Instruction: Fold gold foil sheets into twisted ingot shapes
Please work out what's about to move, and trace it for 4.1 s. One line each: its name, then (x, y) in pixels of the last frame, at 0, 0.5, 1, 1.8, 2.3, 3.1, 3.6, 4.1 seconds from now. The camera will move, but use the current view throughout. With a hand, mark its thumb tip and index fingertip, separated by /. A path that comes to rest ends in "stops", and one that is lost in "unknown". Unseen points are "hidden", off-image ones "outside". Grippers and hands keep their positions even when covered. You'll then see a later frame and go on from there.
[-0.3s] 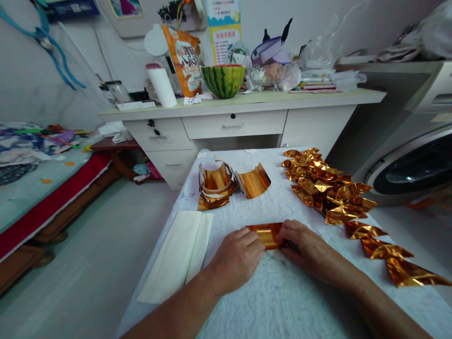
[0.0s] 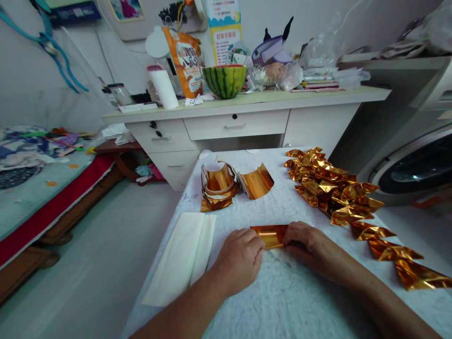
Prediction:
left hand: (261, 251)/(262, 255) (261, 244)/(261, 251) (258, 242)/(257, 248) (256, 240)/(253, 246) (257, 240)/(253, 244) (256, 239)/(253, 245) (252, 238)/(255, 242) (254, 243)/(255, 241)
right hand: (286, 245)/(288, 252) (287, 241)/(286, 248) (286, 239)/(290, 245) (286, 239)/(289, 245) (287, 239)/(290, 242) (285, 239)/(283, 246) (272, 238)/(276, 243) (265, 240)/(274, 241)

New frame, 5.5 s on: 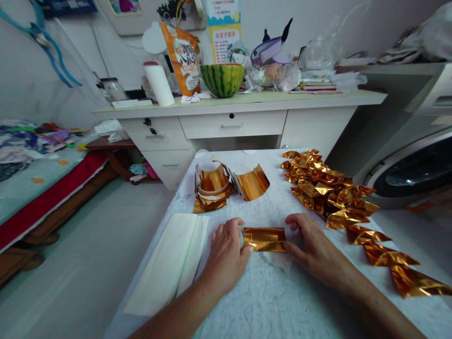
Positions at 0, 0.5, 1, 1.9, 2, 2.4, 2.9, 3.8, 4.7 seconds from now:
gold foil sheet with white back: (264, 239) (264, 240) (265, 242) (268, 236) (268, 237) (267, 238) (268, 238) (258, 239) (256, 232)
left hand: (245, 247)/(244, 227) (247, 246)/(249, 234) (250, 247)/(250, 241) (249, 243)/(249, 244) (249, 241)/(248, 242) (250, 235)/(245, 237) (241, 231)/(238, 214) (266, 244)/(260, 235) (239, 224)/(238, 231)
right hand: (288, 240)/(286, 225) (288, 244)/(287, 240) (288, 244)/(284, 241) (289, 241)/(288, 242) (286, 239)/(284, 236) (286, 233)/(289, 240) (280, 231)/(286, 240) (279, 263)/(261, 232) (279, 231)/(281, 221)

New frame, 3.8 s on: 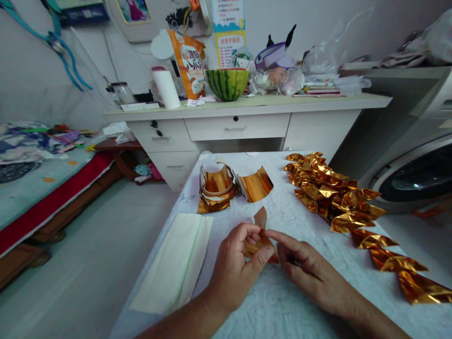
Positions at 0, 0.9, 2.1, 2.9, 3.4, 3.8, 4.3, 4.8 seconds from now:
gold foil sheet with white back: (262, 240) (260, 233) (269, 248) (270, 251) (270, 248) (269, 245) (266, 242) (264, 243)
left hand: (270, 245)/(264, 236) (243, 225)/(242, 231) (248, 245)/(259, 246) (259, 258)/(271, 253) (264, 273)/(269, 254) (262, 260)/(264, 266) (250, 240)/(255, 240) (248, 246)/(252, 244)
right hand: (283, 265)/(265, 233) (283, 233)/(284, 223) (291, 242)/(279, 242) (301, 280)/(278, 263) (290, 257)/(288, 271) (282, 261)/(282, 272) (279, 242)/(280, 247) (277, 241)/(278, 248)

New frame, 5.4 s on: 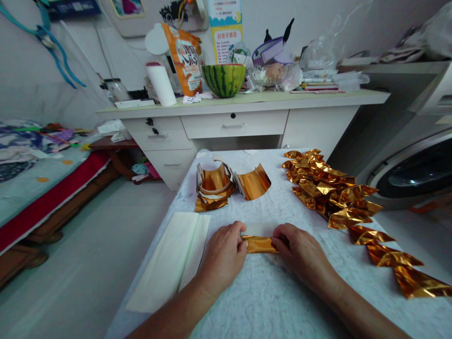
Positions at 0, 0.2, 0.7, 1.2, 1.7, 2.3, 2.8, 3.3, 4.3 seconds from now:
left hand: (242, 243)/(247, 234) (242, 242)/(243, 233) (243, 241)/(246, 240) (241, 240)/(244, 243) (256, 245)/(262, 239) (261, 257)/(270, 251) (264, 253)/(266, 254) (252, 244)/(250, 229) (256, 239)/(249, 239)
right hand: (275, 238)/(275, 244) (275, 237)/(274, 244) (274, 236)/(274, 243) (277, 237)/(275, 241) (276, 236)/(277, 236) stops

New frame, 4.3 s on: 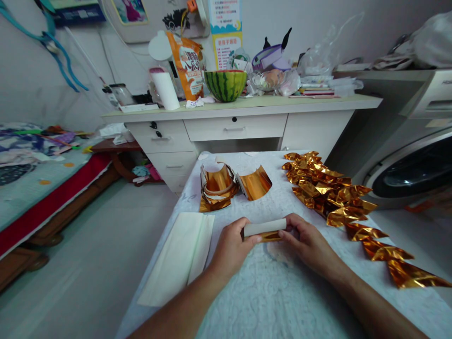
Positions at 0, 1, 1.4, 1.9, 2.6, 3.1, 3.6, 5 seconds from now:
left hand: (259, 237)/(253, 237) (260, 229)/(263, 225) (258, 224)/(263, 223) (260, 229)/(263, 223) (257, 230)/(258, 229) (254, 233)/(251, 241) (249, 233)/(245, 241) (255, 242)/(258, 238)
right hand: (279, 230)/(280, 234) (282, 225)/(284, 231) (280, 224)/(283, 233) (279, 226)/(281, 232) (280, 225)/(282, 231) (280, 231)/(283, 233) (280, 231)/(283, 230) (267, 236)/(270, 238)

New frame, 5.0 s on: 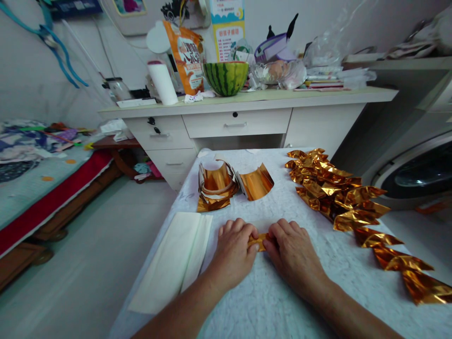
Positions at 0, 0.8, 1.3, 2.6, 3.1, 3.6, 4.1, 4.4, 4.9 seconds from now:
left hand: (255, 245)/(257, 241) (247, 248)/(258, 241) (247, 248)/(259, 243) (250, 248)/(255, 244) (243, 249)/(255, 245) (256, 256)/(259, 244) (259, 246)/(262, 247) (258, 243)/(257, 247) (256, 235)/(256, 238)
right hand: (268, 239)/(270, 241) (269, 243)/(271, 236) (287, 239)/(286, 226) (274, 243)/(271, 243) (288, 240)/(275, 237) (286, 248)/(278, 241) (279, 243)/(272, 243) (285, 243)/(279, 247) (281, 248)/(277, 255)

